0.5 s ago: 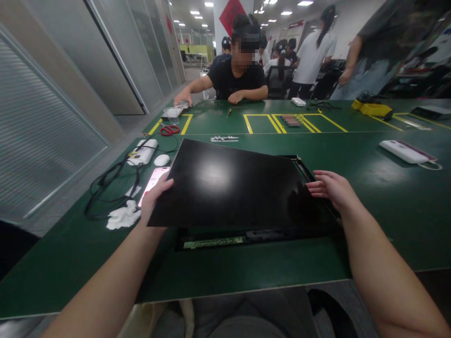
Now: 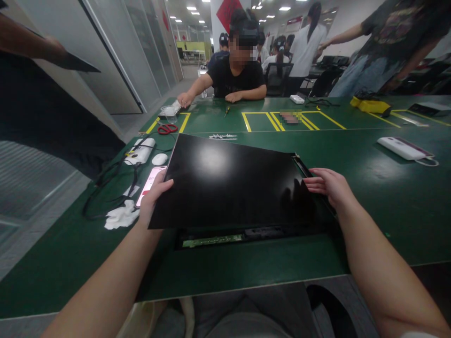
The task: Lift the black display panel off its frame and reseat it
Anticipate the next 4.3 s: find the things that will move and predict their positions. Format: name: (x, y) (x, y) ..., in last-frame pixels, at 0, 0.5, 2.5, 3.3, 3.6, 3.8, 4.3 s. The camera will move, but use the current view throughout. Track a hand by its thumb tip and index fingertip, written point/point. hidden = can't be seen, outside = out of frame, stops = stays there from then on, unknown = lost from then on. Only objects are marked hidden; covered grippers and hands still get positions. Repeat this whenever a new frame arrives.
black display panel: (236, 184) (241, 186) (248, 187) stops
left hand: (177, 177)/(174, 172) (186, 185)/(179, 175) (199, 189)/(196, 180) (199, 184)/(196, 179) stops
right hand: (312, 173)/(309, 171) (315, 171)/(314, 171) (313, 178)/(310, 179) stops

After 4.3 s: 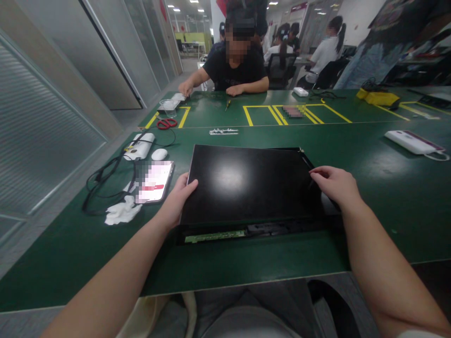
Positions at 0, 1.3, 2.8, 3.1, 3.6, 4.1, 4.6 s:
left hand: (200, 180)/(198, 174) (201, 184)/(199, 177) (200, 188)/(193, 197) (199, 187)/(192, 199) (200, 187)/(194, 197) (206, 186)/(195, 195) (205, 188)/(193, 198)

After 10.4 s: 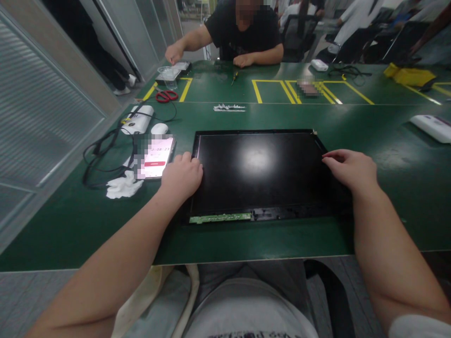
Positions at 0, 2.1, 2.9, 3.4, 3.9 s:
black display panel: (259, 169) (260, 159) stops
left hand: (201, 166)/(196, 167) (199, 161)/(186, 145) stops
right hand: (325, 160)/(324, 159) (325, 159)/(336, 152) (319, 164)/(328, 155) stops

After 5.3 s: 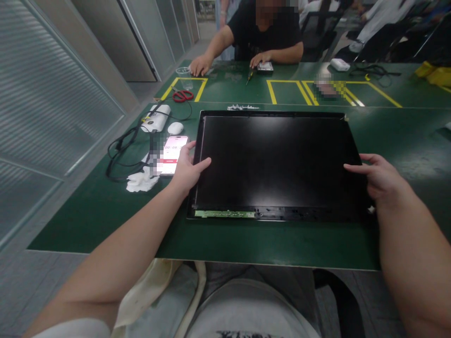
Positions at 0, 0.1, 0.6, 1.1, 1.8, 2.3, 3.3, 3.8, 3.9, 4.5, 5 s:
black display panel: (276, 161) (275, 162) (275, 164) (275, 164) (273, 165) (269, 166) (268, 165) (266, 163) stops
left hand: (211, 160)/(197, 143) (211, 160)/(198, 144) (213, 160)/(198, 144) (212, 160)/(198, 144) (212, 161)/(199, 145) (208, 162)/(200, 147) (209, 157)/(202, 146) (210, 161)/(197, 144) (211, 159)/(201, 143) (213, 156)/(205, 147) (202, 150)/(205, 148)
right hand: (342, 169)/(356, 157) (340, 169)/(354, 158) (341, 164)/(355, 159) (341, 163)/(354, 159) (343, 163)/(348, 161) (338, 167)/(341, 166) stops

